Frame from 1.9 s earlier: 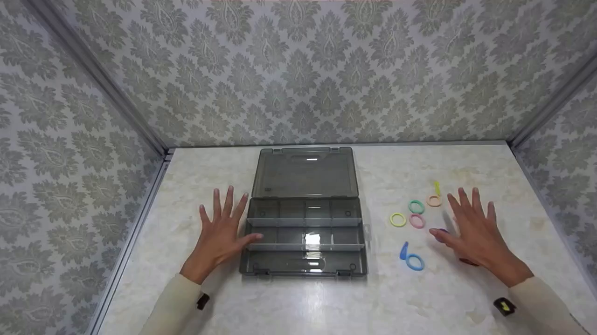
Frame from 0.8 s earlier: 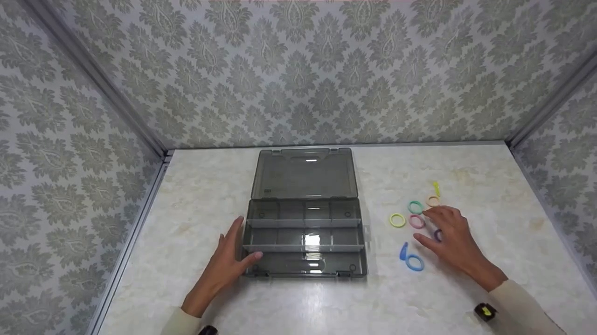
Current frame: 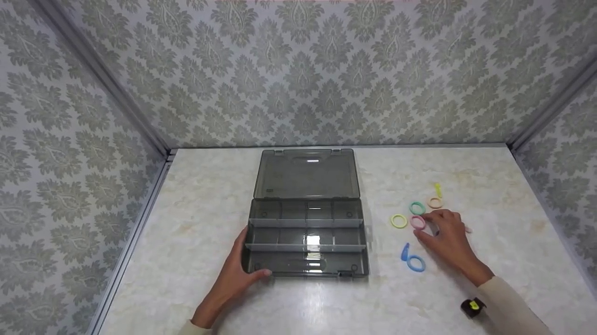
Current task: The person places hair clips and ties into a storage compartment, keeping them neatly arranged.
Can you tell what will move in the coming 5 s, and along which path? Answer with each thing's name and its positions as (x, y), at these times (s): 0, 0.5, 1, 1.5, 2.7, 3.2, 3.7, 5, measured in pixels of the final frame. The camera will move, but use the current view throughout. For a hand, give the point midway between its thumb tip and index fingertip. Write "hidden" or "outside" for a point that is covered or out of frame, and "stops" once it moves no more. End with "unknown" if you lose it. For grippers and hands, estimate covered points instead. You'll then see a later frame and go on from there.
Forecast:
pink hair tie: (418, 222) (419, 222) (418, 222) (417, 221) (374, 198) (359, 195) (338, 200) (297, 208)
right hand: (413, 222) (412, 221) (412, 220) (410, 220) (368, 199) (353, 196) (334, 200) (292, 206)

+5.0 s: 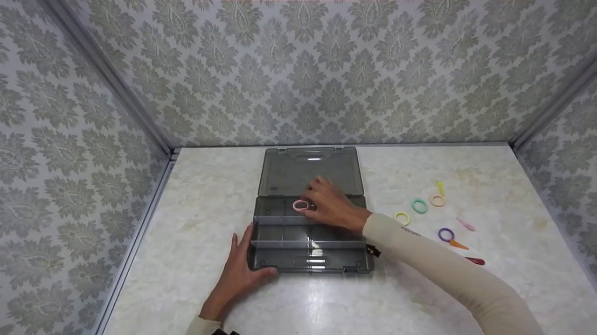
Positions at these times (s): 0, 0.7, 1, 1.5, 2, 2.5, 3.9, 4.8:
pink hair tie: (300, 206) (281, 213) (274, 222) (269, 232) stops
right hand: (296, 204) (277, 212) (270, 220) (264, 229) (261, 229) (271, 224) (344, 193) (372, 207)

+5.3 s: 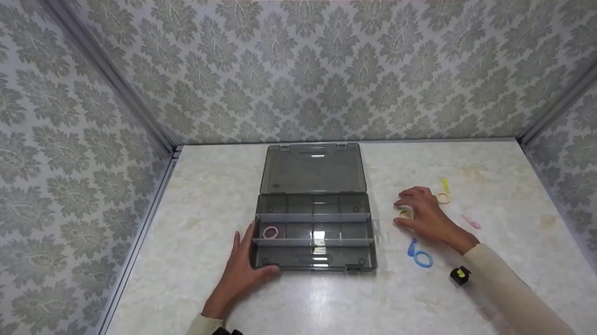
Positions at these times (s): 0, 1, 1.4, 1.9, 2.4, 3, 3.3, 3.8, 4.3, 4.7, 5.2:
yellow hair tie: (406, 214) (407, 216) (404, 214) (393, 214) (380, 215) (389, 214) (390, 215) (389, 215) (389, 206) (376, 204) (358, 206)
right hand: (388, 211) (397, 215) (395, 213) (385, 212) (373, 214) (371, 213) (378, 214) (384, 215) (385, 206) (371, 205) (354, 207)

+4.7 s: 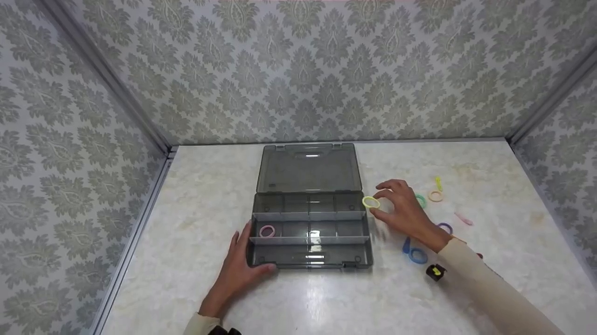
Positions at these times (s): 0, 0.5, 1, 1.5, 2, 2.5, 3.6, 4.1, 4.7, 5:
yellow hair tie: (370, 202) (353, 204) (336, 209) (320, 215) (311, 217) (315, 216) (286, 231) (281, 233) stops
right hand: (366, 203) (349, 206) (333, 210) (316, 215) (307, 217) (312, 216) (283, 229) (276, 231) (292, 227) (307, 220)

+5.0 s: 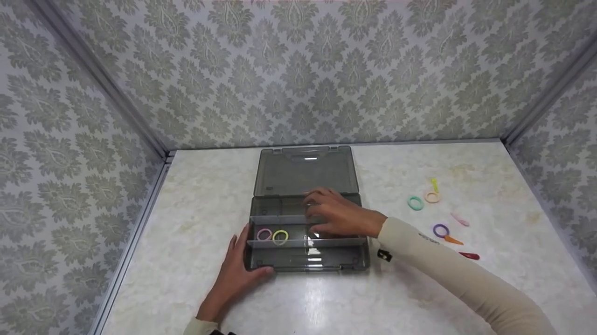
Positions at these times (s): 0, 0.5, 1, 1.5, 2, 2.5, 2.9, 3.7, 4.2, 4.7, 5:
green hair tie: (415, 203) (415, 203) (415, 203) (415, 203) (415, 203) (415, 202) (416, 205) (393, 204) (376, 205) (357, 211) (348, 216)
right hand: (304, 223) (329, 208) (364, 197) (395, 199) (410, 203) (409, 202) (410, 205) (388, 204) (371, 206) (353, 212) (343, 216)

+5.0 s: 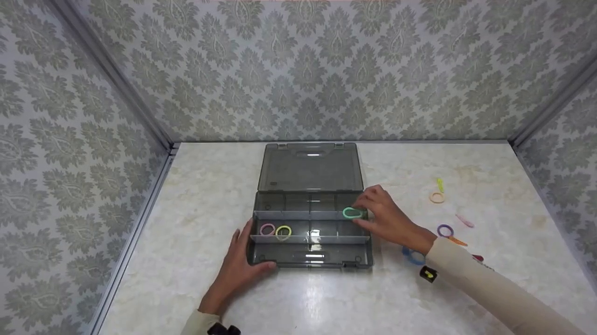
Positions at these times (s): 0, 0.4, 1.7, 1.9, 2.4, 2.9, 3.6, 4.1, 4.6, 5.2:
green hair tie: (353, 213) (339, 217) (306, 229) (303, 230) stops
right hand: (347, 214) (335, 218) (300, 228) (297, 228) (295, 230) (296, 229) (324, 220) (347, 203) (382, 184) (416, 182)

